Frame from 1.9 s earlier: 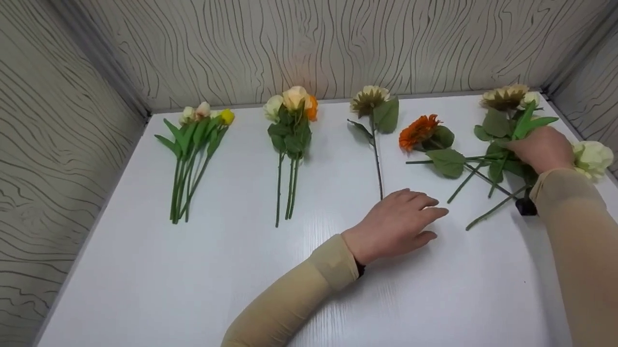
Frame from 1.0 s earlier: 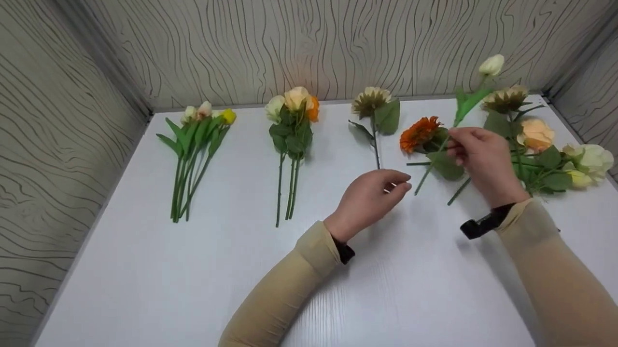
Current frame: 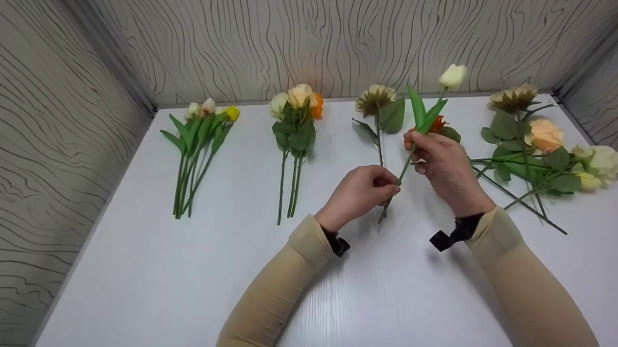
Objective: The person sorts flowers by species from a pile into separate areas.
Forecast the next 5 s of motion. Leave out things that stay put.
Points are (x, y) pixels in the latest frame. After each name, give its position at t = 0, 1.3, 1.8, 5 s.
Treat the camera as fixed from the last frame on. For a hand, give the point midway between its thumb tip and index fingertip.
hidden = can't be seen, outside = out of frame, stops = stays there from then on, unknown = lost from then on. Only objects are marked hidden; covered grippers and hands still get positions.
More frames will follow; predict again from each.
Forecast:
white tulip: (421, 135) (347, 135) (215, 148) (217, 150)
left hand: (406, 196) (344, 177) (224, 171) (451, 229)
right hand: (415, 145) (391, 156) (392, 159) unknown

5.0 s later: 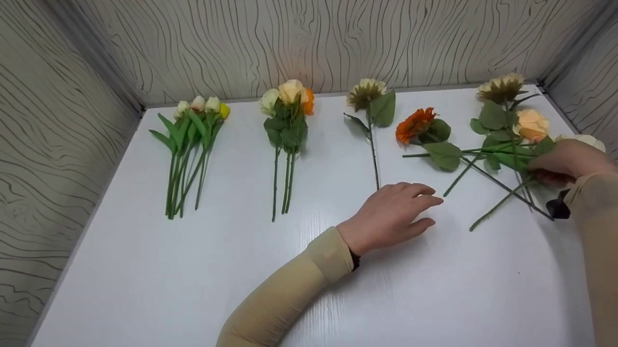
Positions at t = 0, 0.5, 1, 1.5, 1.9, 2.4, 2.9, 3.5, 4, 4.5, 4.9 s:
white rose: hidden (533, 142) (406, 131) (398, 131) (395, 133) (331, 128) (259, 139) (263, 143) stops
left hand: (443, 219) (432, 204) (404, 177) (397, 177) (391, 176) (333, 163) (268, 165) (272, 170) (272, 173) (274, 150) (355, 171)

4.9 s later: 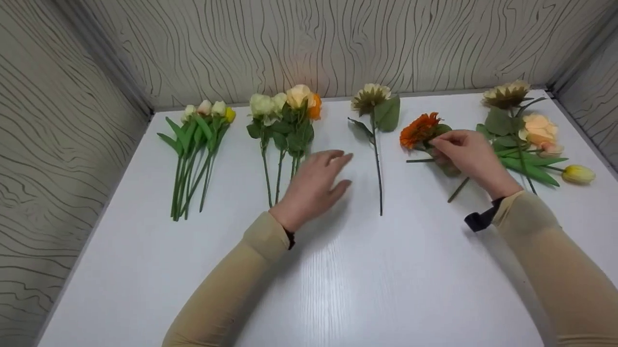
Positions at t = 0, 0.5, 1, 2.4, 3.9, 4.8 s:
cream sunflower: (518, 141) (517, 141) (516, 142) (366, 136) (358, 144) (359, 148)
left hand: (357, 175) (449, 227) (447, 230) (380, 163) (369, 168) (367, 176)
right hand: (440, 151) (534, 165) (532, 172) (380, 178) (408, 151) (405, 154)

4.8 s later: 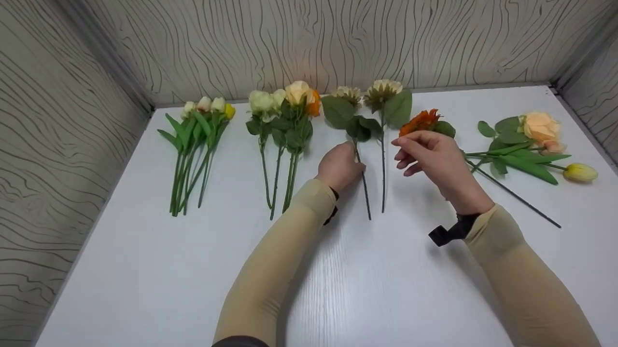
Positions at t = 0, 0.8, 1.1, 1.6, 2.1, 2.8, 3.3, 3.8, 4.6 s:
orange sunflower: (472, 165) (472, 165) (472, 165) (468, 163) (472, 156) (377, 117) (372, 117) (404, 128) (372, 133)
left hand: (365, 173) (370, 164) (396, 180) (456, 227) (447, 214) (400, 160) (397, 162) (410, 181) (357, 152)
right hand: (403, 151) (416, 152) (481, 160) (519, 203) (529, 203) (413, 182) (413, 166) (411, 153) (380, 148)

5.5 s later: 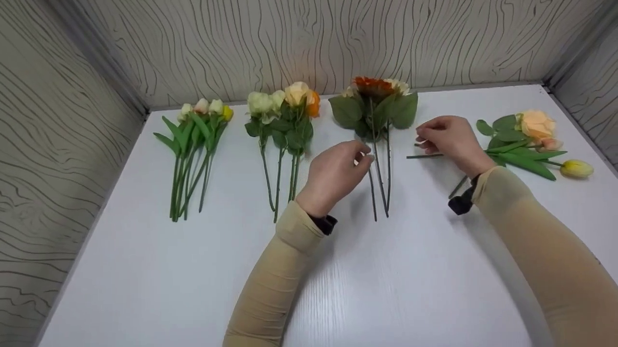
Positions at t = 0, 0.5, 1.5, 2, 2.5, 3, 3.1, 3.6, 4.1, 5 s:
pale pink tulip: (489, 151) (485, 153) (452, 141) (425, 126) (425, 127) (413, 130) (414, 131) (368, 138) (184, 147) (182, 153)
left hand: (379, 166) (424, 209) (407, 191) (399, 183) (402, 186) (402, 179) (402, 179) (357, 172) (193, 170) (188, 173)
right hand: (424, 141) (478, 162) (445, 159) (434, 141) (423, 139) (410, 149) (411, 148) (401, 151) (400, 152) (397, 155)

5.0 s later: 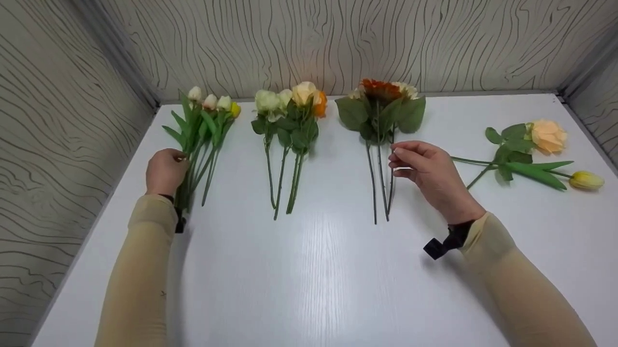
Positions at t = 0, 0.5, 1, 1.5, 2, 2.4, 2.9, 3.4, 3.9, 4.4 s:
pale pink tulip: (187, 147) (185, 151) (184, 158) (181, 160) (182, 151) (180, 156) stops
yellow tulip: (507, 166) (507, 166) (507, 166) (507, 166) (507, 166) (507, 166) (507, 167) (517, 156) (454, 153) (417, 131)
left hand: (193, 167) (193, 168) (195, 173) (190, 173) (198, 156) (311, 165) (436, 215) (430, 200) (413, 192) (400, 181)
right hand: (400, 159) (399, 160) (399, 160) (398, 161) (407, 161) (472, 156) (485, 172) (491, 170) (443, 175) (431, 149)

